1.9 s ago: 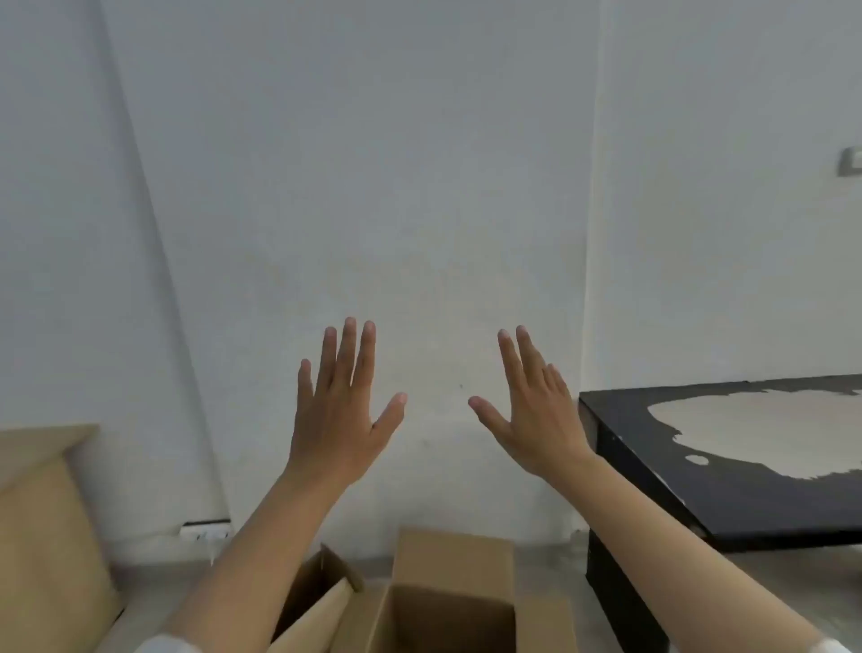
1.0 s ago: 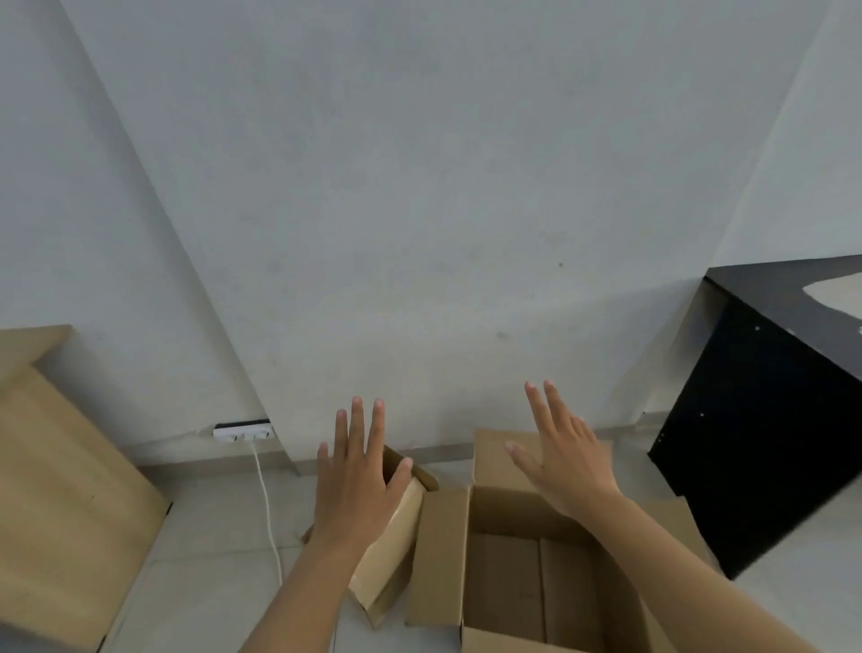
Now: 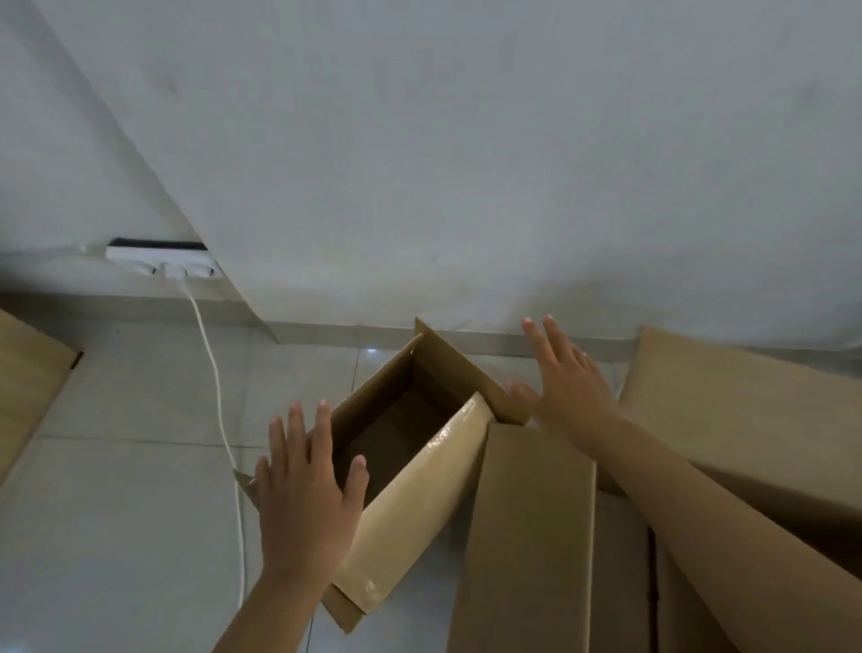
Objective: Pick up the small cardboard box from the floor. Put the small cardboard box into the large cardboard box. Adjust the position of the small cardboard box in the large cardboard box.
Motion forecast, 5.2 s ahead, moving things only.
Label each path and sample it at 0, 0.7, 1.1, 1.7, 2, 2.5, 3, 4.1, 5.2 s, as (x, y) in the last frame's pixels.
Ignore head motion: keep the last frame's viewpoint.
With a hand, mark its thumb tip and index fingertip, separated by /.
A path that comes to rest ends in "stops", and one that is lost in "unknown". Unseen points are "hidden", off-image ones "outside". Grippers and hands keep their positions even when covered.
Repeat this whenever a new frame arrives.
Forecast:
small cardboard box: (387, 464) (368, 458) (333, 417) (399, 373) (762, 512) outside outside outside outside
left hand: (363, 451)/(325, 403) (300, 522)/(258, 486) (240, 478)/(197, 438) (128, 405)/(42, 261) (395, 514)/(384, 317) outside outside/(860, 584) outside/(736, 641) outside
right hand: (504, 376)/(525, 311) (469, 376)/(452, 336) (440, 350)/(430, 302) (668, 301)/(694, 190) outside outside outside outside outside

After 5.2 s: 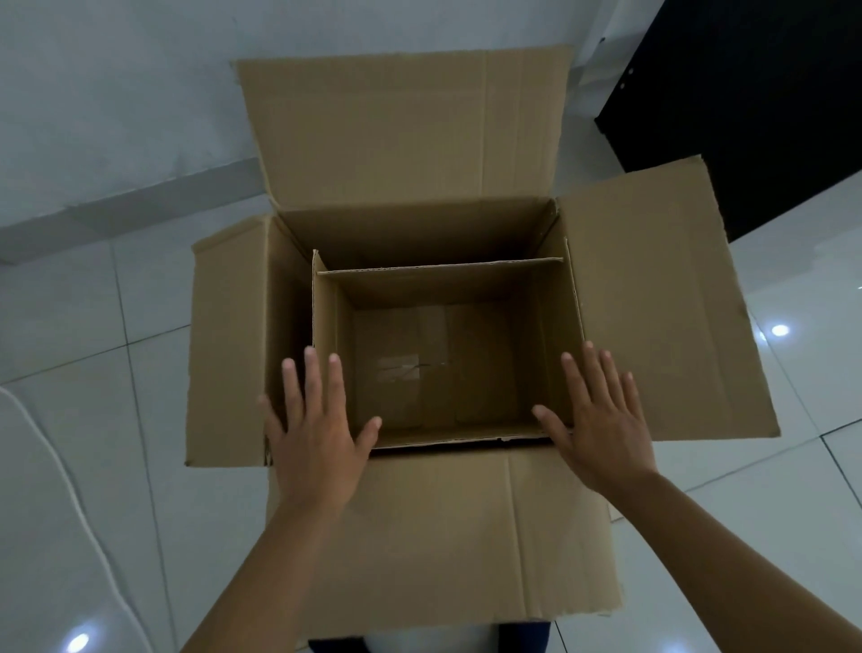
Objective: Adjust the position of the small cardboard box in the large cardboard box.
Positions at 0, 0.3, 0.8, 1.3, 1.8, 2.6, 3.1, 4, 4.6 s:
small cardboard box: (444, 353) (443, 358) (452, 353) (460, 341) (488, 263) (548, 164) (560, 148) (609, 108) (609, 110)
large cardboard box: (424, 334) (424, 334) (431, 333) (437, 324) (458, 248) (522, 152) (539, 139) (587, 103) (585, 110)
left hand: (379, 417)/(330, 352) (385, 427)/(322, 370) (373, 469)/(320, 402) (401, 454)/(341, 395) (468, 365)/(398, 310) (544, 235)/(486, 209) (536, 228)/(483, 187) (575, 150)/(517, 109) (500, 119)/(461, 96)
right hand: (542, 409)/(571, 351) (542, 426)/(567, 361) (507, 471)/(543, 406) (519, 434)/(542, 383) (570, 324)/(587, 280) (630, 221)/(659, 171) (628, 181)/(638, 133) (682, 141)/(678, 106) (599, 162)/(598, 150)

